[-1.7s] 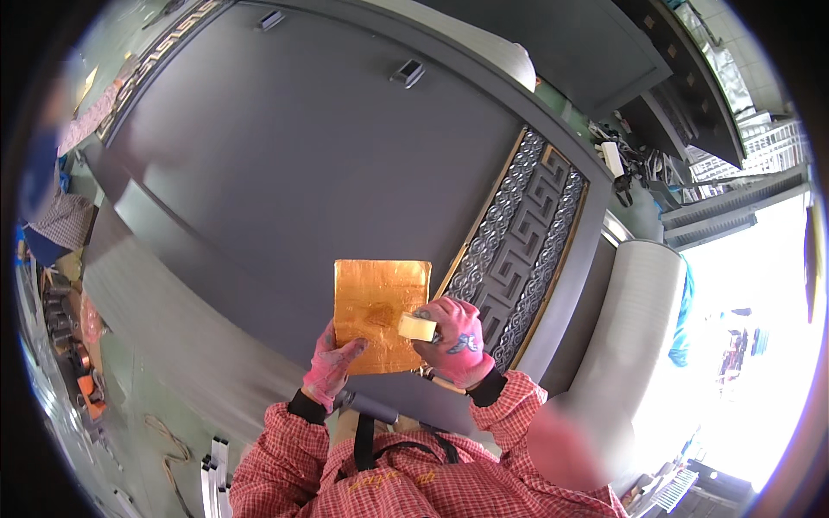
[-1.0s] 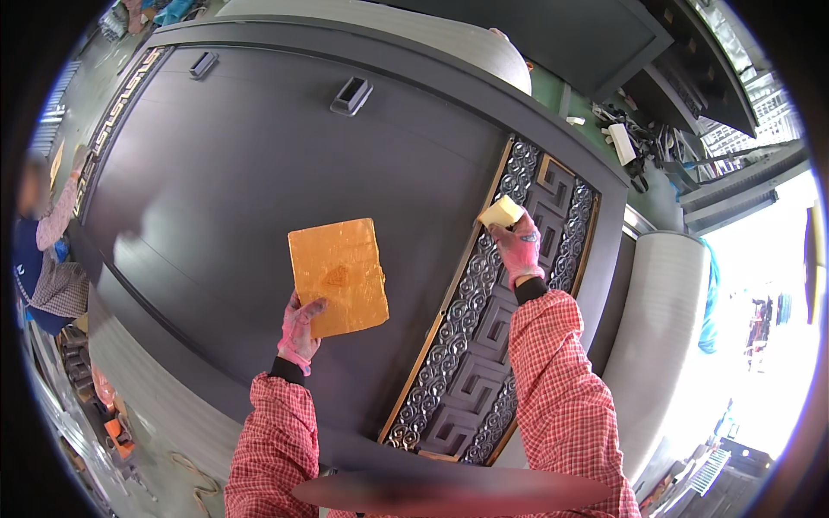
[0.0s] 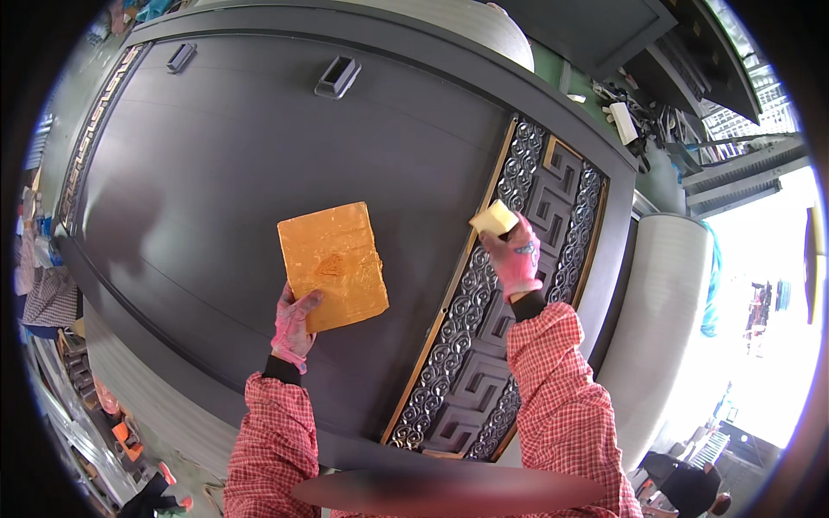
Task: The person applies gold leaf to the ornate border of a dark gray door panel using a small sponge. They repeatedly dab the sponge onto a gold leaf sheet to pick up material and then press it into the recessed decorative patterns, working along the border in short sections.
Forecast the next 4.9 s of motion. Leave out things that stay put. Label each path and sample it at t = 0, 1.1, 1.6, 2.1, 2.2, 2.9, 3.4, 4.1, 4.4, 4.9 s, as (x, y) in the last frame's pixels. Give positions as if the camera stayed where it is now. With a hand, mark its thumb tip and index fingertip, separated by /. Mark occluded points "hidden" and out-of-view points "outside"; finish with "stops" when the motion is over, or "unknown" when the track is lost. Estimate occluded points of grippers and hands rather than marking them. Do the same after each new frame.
gold-coated square sheet: (333, 267) (329, 268) (356, 258) (430, 203) (427, 202) (416, 153) stops
small yellow sponge: (494, 219) (459, 308) (473, 320) (462, 206) (476, 205) (542, 130) (540, 120) (534, 113) (537, 114) (538, 124)
left hand: (317, 295)/(311, 271) (315, 296)/(307, 273) (341, 282)/(333, 255) (411, 223)/(405, 197) (409, 221)/(405, 193) (400, 176)/(391, 154) stops
right hand: (482, 238)/(500, 222) (449, 320)/(471, 296) (459, 333)/(476, 309) (459, 221)/(467, 203) (470, 218)/(479, 201) (528, 140)/(542, 130) (526, 129)/(540, 128) (520, 125)/(537, 128) (519, 127)/(536, 124) (521, 134)/(535, 126)

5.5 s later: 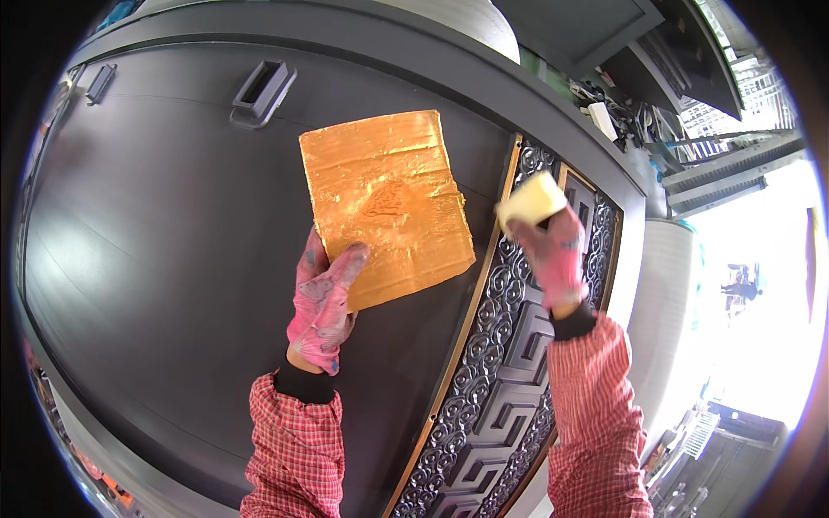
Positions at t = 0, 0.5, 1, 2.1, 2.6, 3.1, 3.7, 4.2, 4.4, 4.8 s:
gold-coated square sheet: (391, 206) (386, 207) (392, 205) (388, 206) (391, 207) (409, 220) (401, 214) stops
small yellow sponge: (531, 202) (533, 199) (534, 221) (506, 306) (495, 341) (507, 236) (555, 192) (551, 140) (560, 143) (558, 140)
right hand: (517, 218)/(532, 195) (514, 218)/(529, 201) (515, 239)/(531, 222) (488, 326)/(513, 297) (480, 354)/(503, 334) (482, 259)/(505, 229) (531, 210)/(546, 183) (539, 154)/(550, 136) stops

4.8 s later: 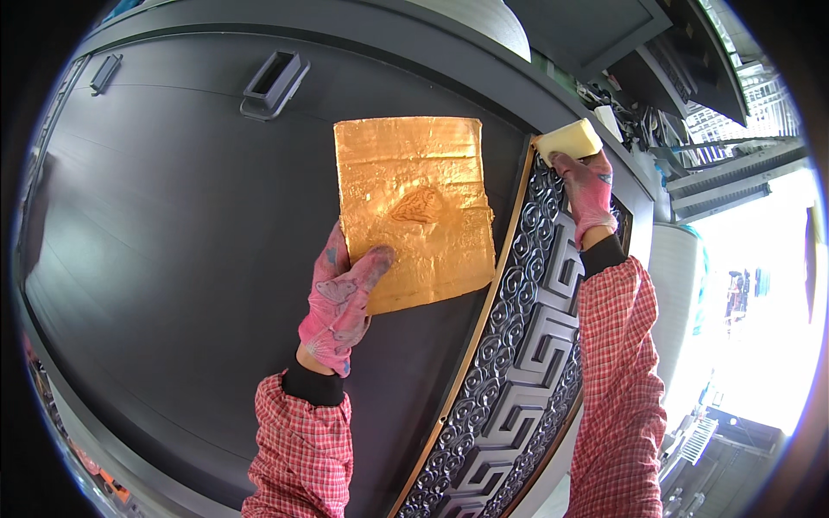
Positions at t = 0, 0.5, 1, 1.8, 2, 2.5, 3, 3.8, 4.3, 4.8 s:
small yellow sponge: (567, 141) (555, 170) (560, 156) (563, 194) (560, 149) (564, 149) (566, 191) (536, 292) (573, 154) (561, 141)
right hand: (551, 154)/(563, 135) (540, 189)/(549, 169) (544, 176)/(555, 156) (548, 209)/(555, 182) (548, 170)/(556, 146) (549, 167)/(558, 144) (545, 214)/(556, 189) (519, 300)/(535, 262) (554, 169)/(565, 145) (548, 158)/(557, 137)

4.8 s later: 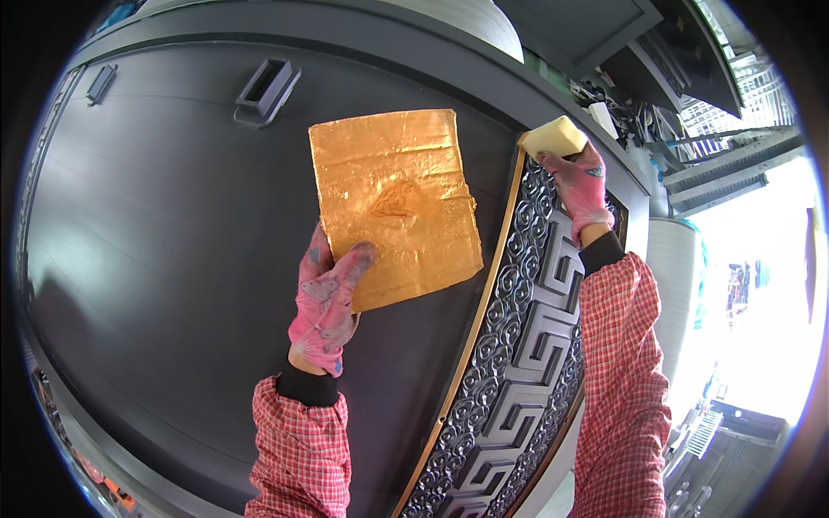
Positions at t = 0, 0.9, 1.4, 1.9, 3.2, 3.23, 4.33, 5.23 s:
gold-coated square sheet: (396, 207) (397, 207) (414, 221) (397, 212) (392, 209) (389, 211) (387, 346) (299, 381)
small yellow sponge: (553, 139) (550, 236) (527, 235) (535, 220) (507, 299) (503, 314) (523, 367) (518, 348)
left hand: (369, 248)/(355, 202) (370, 247)/(357, 203) (383, 256)/(374, 209) (373, 251)/(359, 202) (361, 246)/(349, 203) (360, 248)/(349, 203) (360, 384)/(347, 341) (285, 425)/(267, 384)
right hand: (540, 156)/(549, 135) (530, 255)/(543, 224) (501, 261)/(517, 229) (519, 244)/(529, 213) (492, 325)/(522, 289) (491, 330)/(522, 299) (501, 385)/(515, 353) (499, 364)/(513, 341)

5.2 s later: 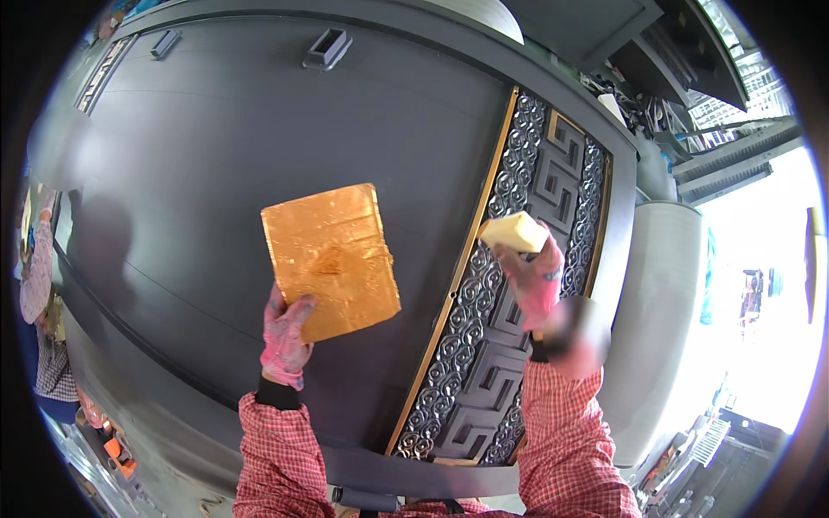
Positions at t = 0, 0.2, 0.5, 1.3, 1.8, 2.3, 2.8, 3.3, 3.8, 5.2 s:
gold-coated square sheet: (330, 262) (320, 258) (313, 256) (312, 257) (310, 256) (327, 286) (376, 372) (318, 397) (304, 398) (296, 397)
small yellow sponge: (514, 232) (499, 229) (496, 272) (474, 298) (476, 287) (473, 344) (426, 404) (488, 310) (469, 313) (437, 367)
left hand: (311, 300)/(301, 267) (299, 295)/(289, 264) (295, 293)/(286, 266) (294, 294)/(286, 265) (292, 295)/(284, 267) (311, 321)/(299, 287) (352, 413)/(335, 366) (305, 437)/(290, 397) (293, 439)/(279, 404) (285, 438)/(270, 405)
right hand: (500, 246)/(510, 227) (488, 241)/(503, 222) (480, 287)/(494, 265) (467, 308)/(482, 283) (469, 299)/(485, 280) (459, 361)/(475, 340) (429, 413)/(433, 389) (474, 324)/(492, 301) (454, 329)/(471, 304) (427, 381)/(444, 354)

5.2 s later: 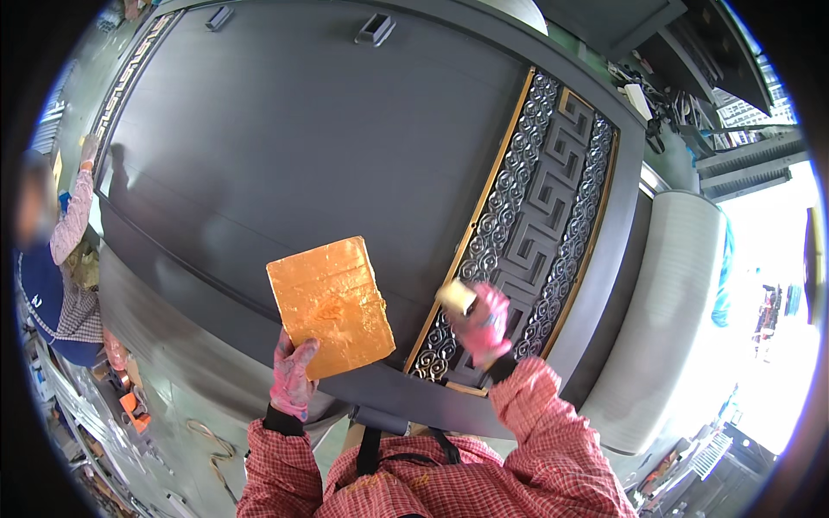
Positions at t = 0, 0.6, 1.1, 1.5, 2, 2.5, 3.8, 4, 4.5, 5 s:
gold-coated square sheet: (330, 307) (330, 312) (329, 316) (330, 333) (340, 354) (306, 361) (304, 349) (304, 351) (322, 360) (392, 409)
small yellow sponge: (456, 297) (441, 321) (430, 336) (497, 342) (486, 371) (467, 333) (431, 341) (465, 275) (531, 351) (615, 422)
left hand: (315, 343)/(305, 315) (314, 347)/(305, 317) (313, 350)/(304, 321) (311, 367)/(303, 334) (319, 388)/(311, 348) (291, 398)/(284, 365) (287, 386)/(280, 359) (289, 387)/(283, 359) (302, 401)/(295, 365) (377, 449)/(359, 418)
right hand: (446, 309)/(463, 285) (438, 332)/(459, 308) (426, 355)/(438, 332) (483, 352)/(496, 333) (467, 383)/(484, 360) (451, 346)/(469, 321) (444, 338)/(433, 327) (462, 287)/(469, 265) (514, 360)/(531, 342) (601, 430)/(611, 418)

